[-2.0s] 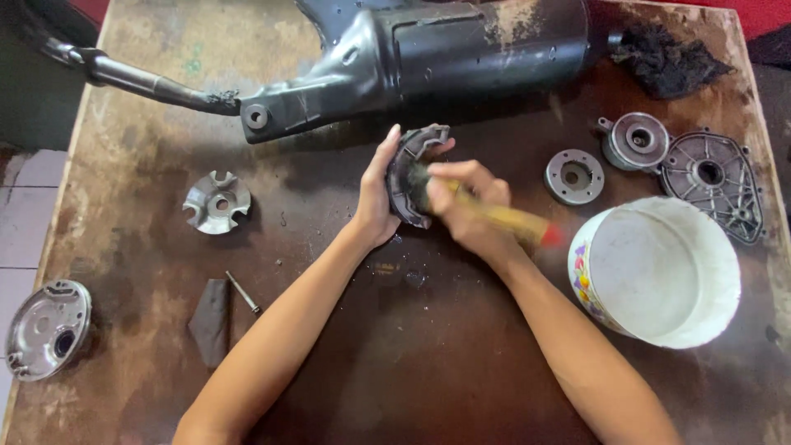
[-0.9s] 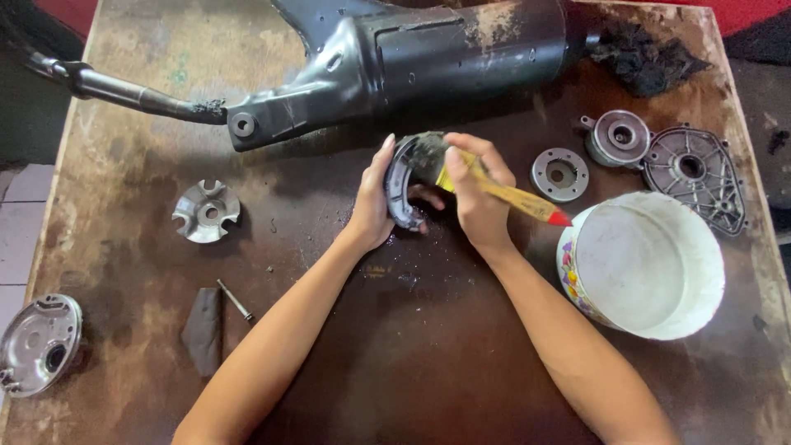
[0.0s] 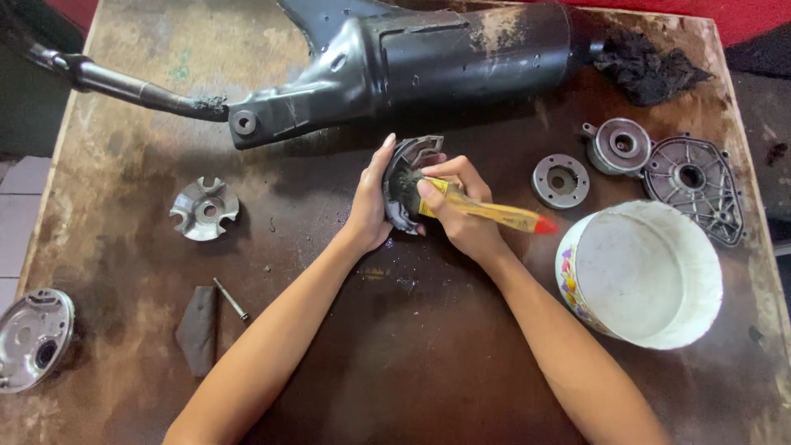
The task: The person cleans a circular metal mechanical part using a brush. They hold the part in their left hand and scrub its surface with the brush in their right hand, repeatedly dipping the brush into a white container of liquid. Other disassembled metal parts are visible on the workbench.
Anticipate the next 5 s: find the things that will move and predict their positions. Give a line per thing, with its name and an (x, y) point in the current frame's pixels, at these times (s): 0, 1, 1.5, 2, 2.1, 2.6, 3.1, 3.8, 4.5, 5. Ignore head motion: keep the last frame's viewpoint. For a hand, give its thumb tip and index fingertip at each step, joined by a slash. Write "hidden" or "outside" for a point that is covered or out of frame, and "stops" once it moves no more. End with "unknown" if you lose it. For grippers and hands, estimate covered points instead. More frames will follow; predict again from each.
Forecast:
yellow paintbrush with red tip: (472, 208) (473, 207) (475, 202) (479, 197) (471, 210) (468, 210) (469, 214) (479, 198) (484, 196) (477, 197)
left hand: (385, 137)/(430, 149) (381, 137)/(430, 148) (389, 139)/(433, 151) (389, 139)/(433, 153) (383, 136)/(432, 150) (381, 141)/(426, 154) (385, 141)/(425, 153) (377, 134)/(436, 154) (360, 138)/(437, 157) (355, 142)/(432, 164)
right hand: (424, 187)/(428, 178) (425, 187)/(427, 178) (435, 181)/(443, 165) (443, 168)/(448, 154) (421, 200)/(424, 184) (420, 198)/(420, 183) (422, 191)/(425, 177) (437, 175)/(437, 162) (449, 169)/(443, 158) (442, 178)/(434, 166)

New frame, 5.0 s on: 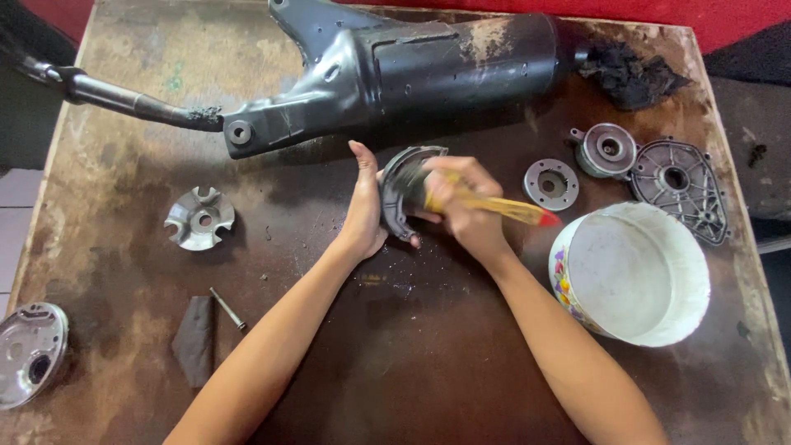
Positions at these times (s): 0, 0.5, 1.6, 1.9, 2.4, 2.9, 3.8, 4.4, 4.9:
yellow paintbrush with red tip: (472, 201) (470, 205) (486, 188) (479, 192) (475, 191) (479, 202) (475, 209) (467, 216) (474, 208)
left hand: (352, 146)/(428, 169) (352, 145)/(426, 171) (372, 140)/(427, 162) (372, 139)/(427, 160) (382, 142)/(429, 170) stops
right hand: (438, 182)/(430, 171) (425, 191)/(419, 184) (464, 158)/(459, 151) (450, 162)/(453, 150) (438, 169)/(439, 153) (449, 171)/(448, 163) (433, 182)/(435, 175) (418, 203)/(420, 195) (433, 181)/(437, 173)

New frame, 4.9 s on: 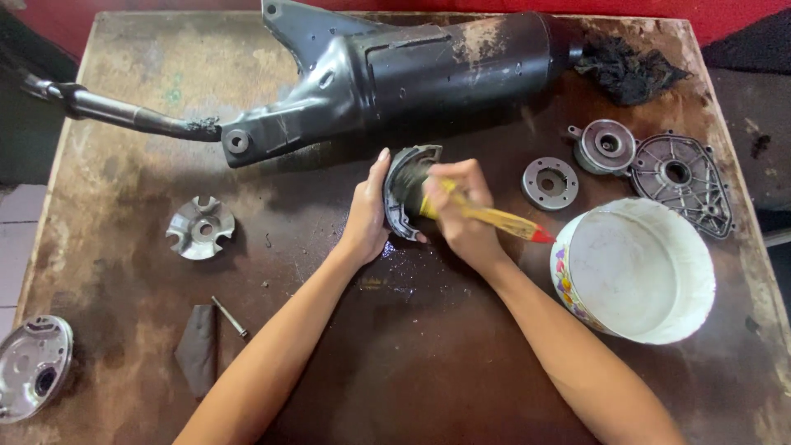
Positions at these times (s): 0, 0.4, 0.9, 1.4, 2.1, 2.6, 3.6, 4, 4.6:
yellow paintbrush with red tip: (473, 211) (473, 213) (471, 215) (472, 216) (480, 198) (477, 202) (446, 220) (473, 181) (444, 206)
right hand: (431, 186)/(436, 177) (428, 195)/(428, 191) (423, 201)/(421, 200) (431, 189)/(437, 176) (452, 166)/(448, 160) (442, 173)/(442, 167) (392, 232)/(398, 193) (436, 167)/(440, 146) (408, 217)/(397, 191)

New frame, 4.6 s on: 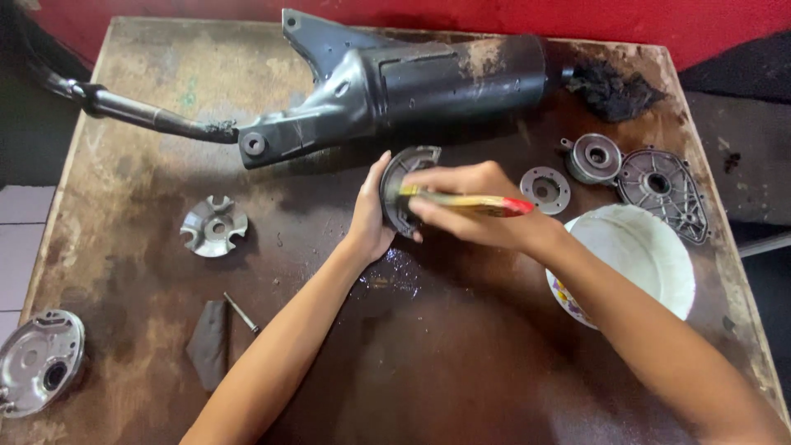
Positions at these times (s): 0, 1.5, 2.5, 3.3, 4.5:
yellow paintbrush with red tip: (452, 199) (472, 195) (462, 196) (474, 184) (470, 192)
right hand: (419, 208)/(408, 185) (442, 182)/(425, 176) (422, 202)/(412, 182) (437, 170)/(430, 151) (435, 173)/(432, 149)

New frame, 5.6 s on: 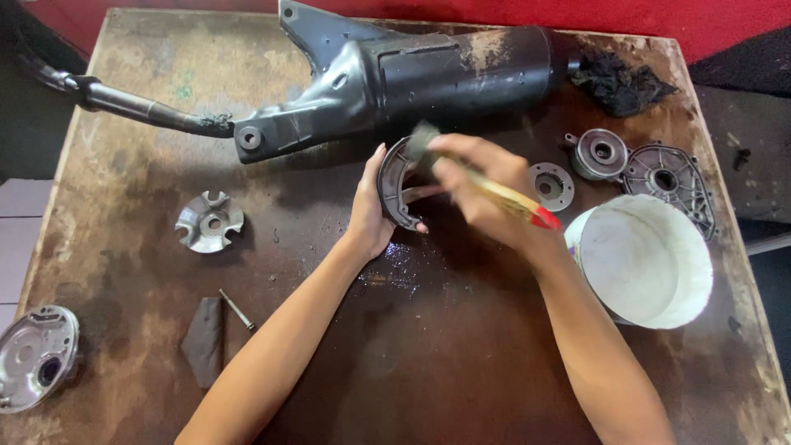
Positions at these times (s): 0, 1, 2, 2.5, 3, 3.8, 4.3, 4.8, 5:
yellow paintbrush with red tip: (480, 180) (476, 185) (482, 186) (469, 192) (465, 200) (472, 203) (461, 207) (473, 196) (485, 184)
left hand: (378, 146)/(422, 151) (386, 149)/(425, 154) (386, 150)/(425, 157) (381, 150)/(427, 161) (381, 152)/(428, 160) (385, 154)/(430, 167) stops
right hand: (442, 168)/(436, 143) (442, 161)/(433, 140) (440, 164)/(432, 144) (431, 192)/(421, 165) (427, 211)/(411, 193) (429, 209)/(417, 194) (421, 207)/(407, 185) (432, 181)/(419, 163) (446, 167)/(437, 149)

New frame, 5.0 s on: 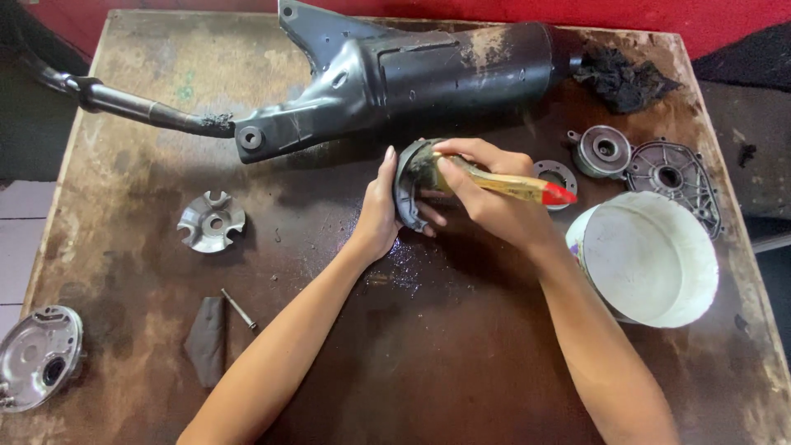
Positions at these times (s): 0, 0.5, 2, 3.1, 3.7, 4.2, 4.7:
curved gray metal brake shoe: (404, 183) (407, 174) (420, 164) (402, 160) (405, 168) (406, 178) (410, 177)
yellow paintbrush with red tip: (486, 182) (484, 185) (503, 185) (471, 222) (475, 199) (479, 191) (489, 195)
left hand: (386, 152)/(431, 164) (382, 182)/(410, 193) (400, 172)/(422, 142) (403, 158)/(403, 159) (393, 153)/(410, 146) (402, 161)/(409, 138) (403, 154)/(426, 175)
right hand: (447, 164)/(438, 146) (441, 163)/(433, 143) (454, 189)/(443, 178) (440, 202)/(438, 194) (460, 173)/(451, 157) (461, 173)/(456, 151) (468, 168)/(454, 154)

